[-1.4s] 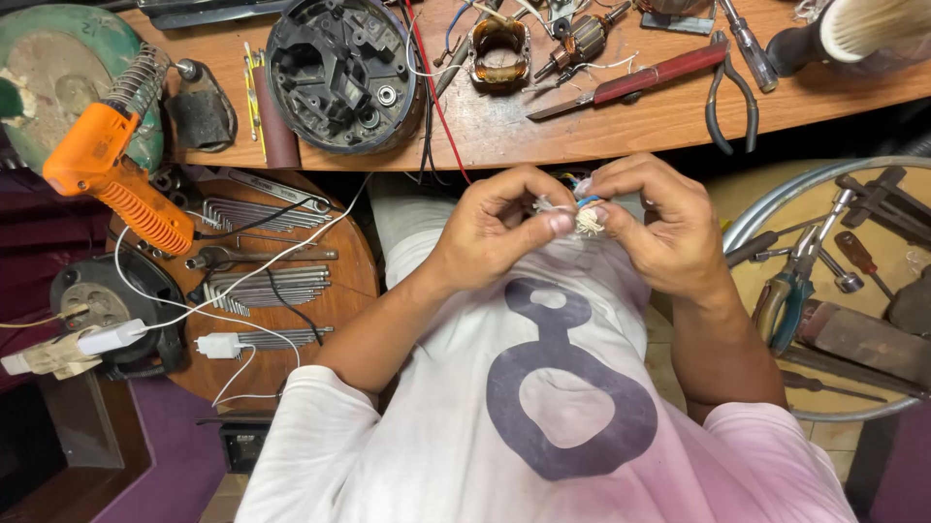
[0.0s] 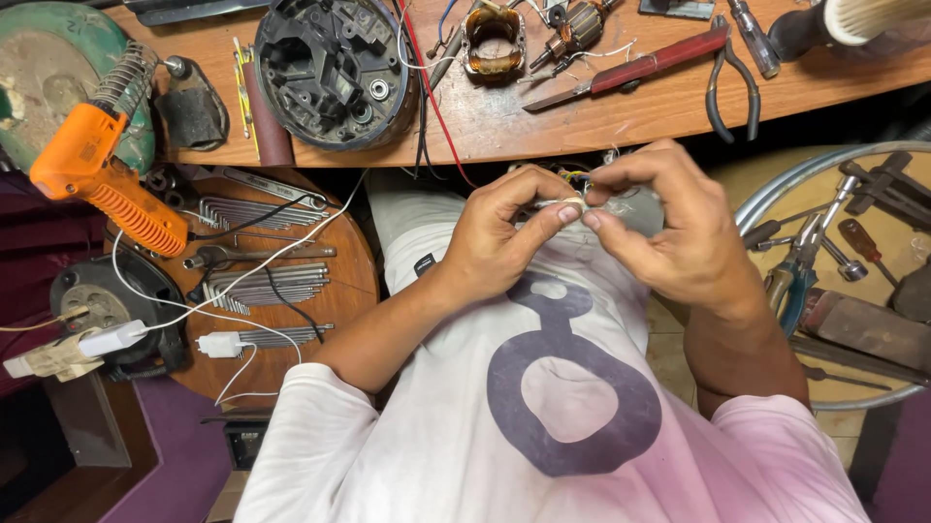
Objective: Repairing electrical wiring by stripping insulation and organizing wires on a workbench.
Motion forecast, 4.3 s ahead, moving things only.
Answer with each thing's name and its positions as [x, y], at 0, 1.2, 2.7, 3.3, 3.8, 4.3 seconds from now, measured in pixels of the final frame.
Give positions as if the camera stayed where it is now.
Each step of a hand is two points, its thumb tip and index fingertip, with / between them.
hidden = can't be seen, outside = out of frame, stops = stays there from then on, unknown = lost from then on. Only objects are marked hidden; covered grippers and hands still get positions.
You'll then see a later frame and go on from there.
frayed white cable with coloured wires: [573, 206] [535, 175] [575, 196] [578, 196] [559, 193] [562, 192]
left hand: [574, 210]/[579, 207] [512, 170]/[515, 163] [567, 221]/[571, 217] [570, 231]/[571, 228] [557, 230]/[548, 207] [559, 221]/[555, 206]
right hand: [589, 210]/[598, 178] [568, 242]/[579, 230] [603, 196]/[609, 189] [602, 196]/[646, 192] [609, 214]/[642, 160] [589, 191]/[606, 177]

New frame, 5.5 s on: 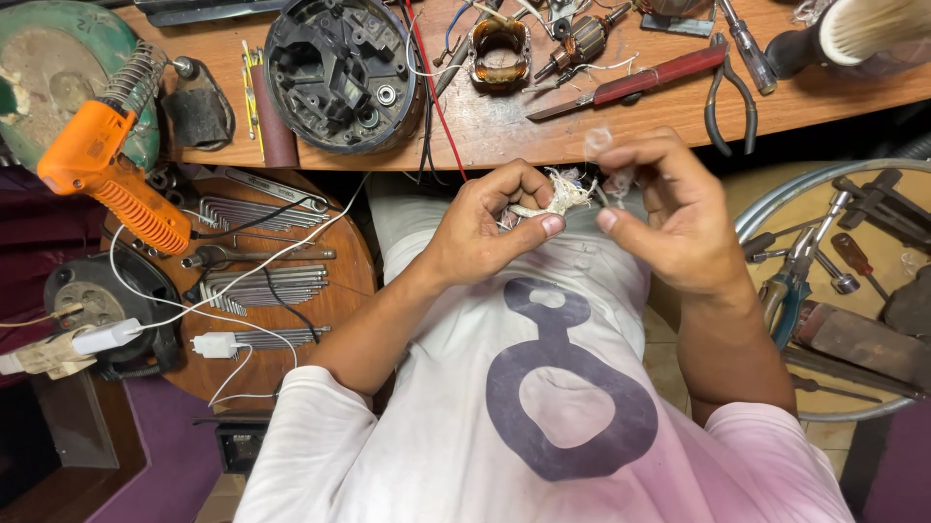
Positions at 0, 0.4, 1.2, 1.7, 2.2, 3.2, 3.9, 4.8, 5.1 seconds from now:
frayed white cable with coloured wires: [563, 196] [560, 200] [589, 201] [563, 174] [594, 171] [580, 175] [581, 169] [573, 174] [564, 184]
left hand: [553, 229]/[547, 208] [549, 201]/[555, 201] [564, 224]/[582, 183] [540, 185]/[542, 173] [576, 224]/[566, 193] [569, 218]/[574, 195] [560, 187]/[577, 171] [575, 193]/[564, 175] [555, 181]/[559, 181]
right hand: [608, 220]/[611, 163] [589, 214]/[595, 166] [636, 190]/[673, 190] [584, 207]/[595, 184] [626, 147]/[629, 161] [590, 194]/[595, 200] [585, 179]/[598, 178] [574, 193]/[586, 197] [567, 205]/[578, 209]

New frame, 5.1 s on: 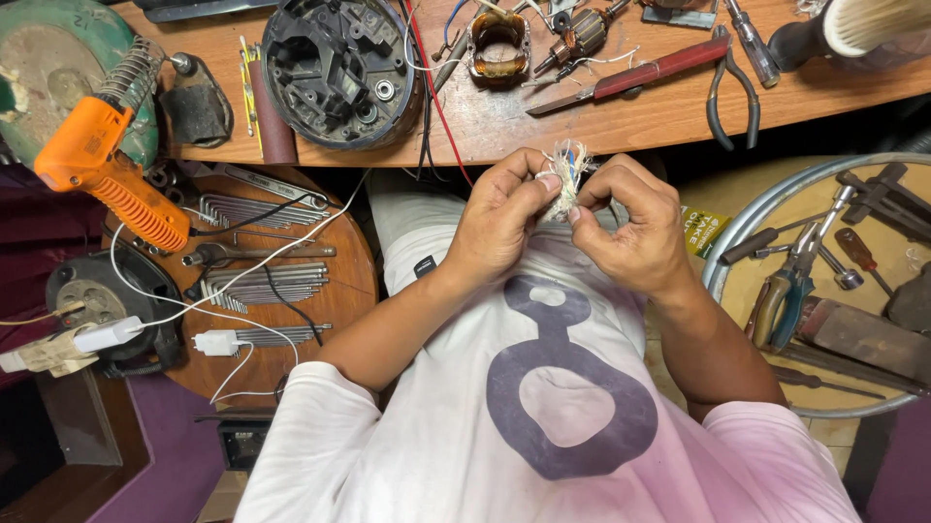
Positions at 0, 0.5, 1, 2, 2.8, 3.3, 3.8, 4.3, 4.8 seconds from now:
frayed white cable with coloured wires: [564, 183] [569, 187] [566, 183] [533, 165] [582, 179] [567, 186] stops
left hand: [555, 180]/[560, 180] [556, 180]/[559, 179] [556, 190]/[555, 190] [517, 160]/[519, 161] [578, 201]/[577, 177] [567, 192]/[575, 182] [569, 193]/[574, 187] [567, 190]/[579, 185] [567, 186]/[575, 176]
right hand: [567, 204]/[579, 208] [598, 186]/[593, 199] [575, 194]/[584, 197] [610, 256]/[621, 207] [602, 193]/[596, 197] [573, 207]/[590, 178] [587, 186]/[590, 183] [583, 213]/[590, 209] [585, 194]/[591, 186]

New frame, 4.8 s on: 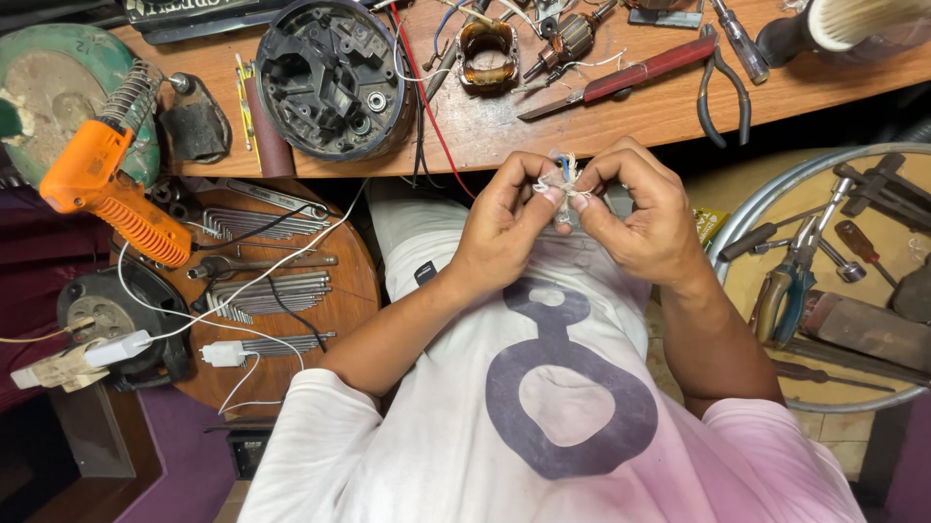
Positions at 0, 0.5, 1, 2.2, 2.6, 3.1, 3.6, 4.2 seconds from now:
frayed white cable with coloured wires: [561, 187] [565, 189] [567, 187] [557, 176] [548, 173] [554, 197] [580, 188] [575, 202]
left hand: [555, 190]/[563, 180] [563, 199]/[567, 193] [563, 196]/[571, 185] [550, 173]/[553, 167] [531, 169]/[538, 159] [539, 181]/[544, 172] [544, 200]/[542, 196] [555, 198]/[565, 192]
right hand: [574, 197]/[580, 189] [572, 202]/[580, 195] [577, 195]/[583, 182] [574, 182]/[574, 174] [584, 201]/[585, 186] [574, 215]/[584, 201] [617, 153]/[635, 201] [589, 177]/[619, 210]

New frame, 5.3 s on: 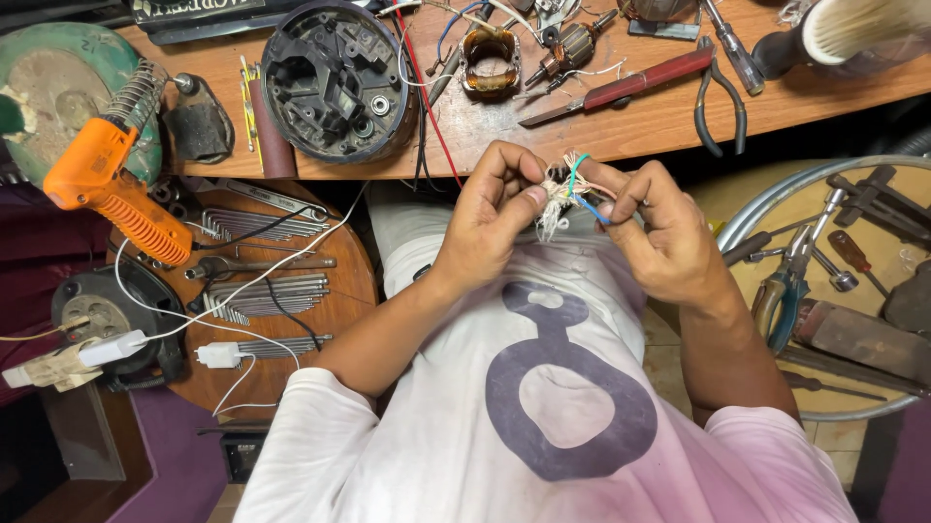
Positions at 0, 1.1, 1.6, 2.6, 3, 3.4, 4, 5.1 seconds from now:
frayed white cable with coloured wires: [563, 195] [574, 205] [553, 190] [567, 209] [571, 206] [568, 197] [579, 200] [591, 207]
left hand: [544, 193]/[538, 176] [565, 214]/[570, 217] [542, 184]/[548, 180] [563, 208]/[561, 199] [571, 209]/[571, 201] [546, 193]/[556, 188] [575, 215]/[581, 196] [579, 213]/[586, 190]
right hand: [598, 208]/[621, 223] [601, 199]/[620, 199] [578, 211]/[574, 202] [595, 189]/[574, 175] [579, 191]/[583, 177] [596, 180]/[584, 145] [605, 190]/[599, 158] [614, 172]/[648, 151]

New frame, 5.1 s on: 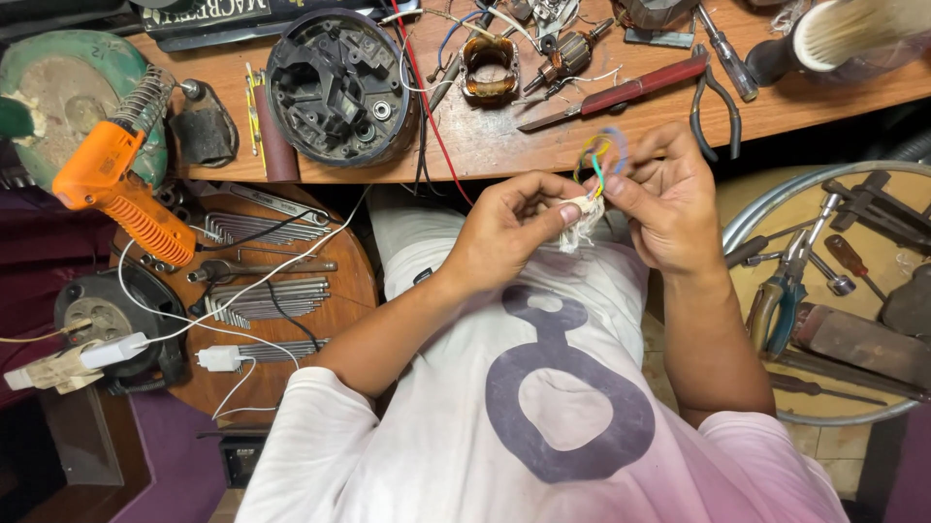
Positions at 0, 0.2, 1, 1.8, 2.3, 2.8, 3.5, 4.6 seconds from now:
frayed white cable with coloured wires: [586, 208] [580, 203] [577, 191] [582, 191] [570, 204] [568, 205] [569, 190] [566, 197]
left hand: [574, 214]/[581, 191] [574, 206]/[576, 185] [575, 208]/[567, 194] [572, 205]/[575, 198] [544, 207]/[550, 219] [540, 235]/[542, 238] [584, 224]/[556, 182] [559, 195]/[542, 198]
right hand: [608, 174]/[641, 153] [616, 172]/[607, 176] [581, 188]/[579, 183] [583, 190]/[584, 202] [582, 186]/[579, 202] [584, 185]/[579, 198] [587, 187]/[580, 171] [573, 197]/[573, 189]

